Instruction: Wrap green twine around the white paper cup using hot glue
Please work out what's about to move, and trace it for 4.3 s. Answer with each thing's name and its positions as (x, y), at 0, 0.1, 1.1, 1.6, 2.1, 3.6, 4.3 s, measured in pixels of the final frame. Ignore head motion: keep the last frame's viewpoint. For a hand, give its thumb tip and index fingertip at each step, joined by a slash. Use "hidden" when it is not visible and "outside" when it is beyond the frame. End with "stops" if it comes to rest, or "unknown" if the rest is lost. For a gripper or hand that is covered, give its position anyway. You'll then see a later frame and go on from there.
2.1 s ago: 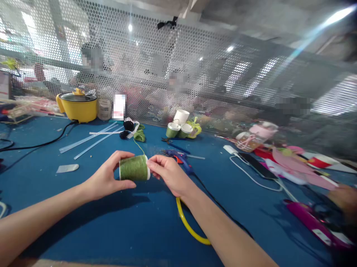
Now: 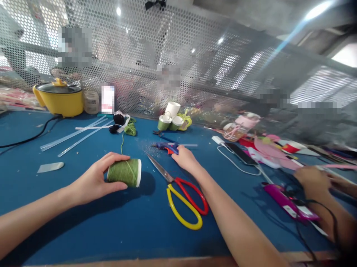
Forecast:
blue hot glue gun: (170, 148) (170, 146) (165, 167) (166, 169) (167, 168) (168, 163) (168, 161)
left hand: (127, 181)/(130, 160) (126, 180)/(130, 158) (125, 173)/(124, 157) (124, 174)/(124, 157) (124, 177)/(125, 158) (122, 182)/(130, 162) (119, 180)/(131, 166)
right hand: (173, 155)/(173, 151) (174, 153)/(174, 146) (161, 176)/(163, 184) (161, 178)/(169, 189) (163, 177)/(170, 188) (163, 170)/(164, 176) (163, 169)/(165, 175)

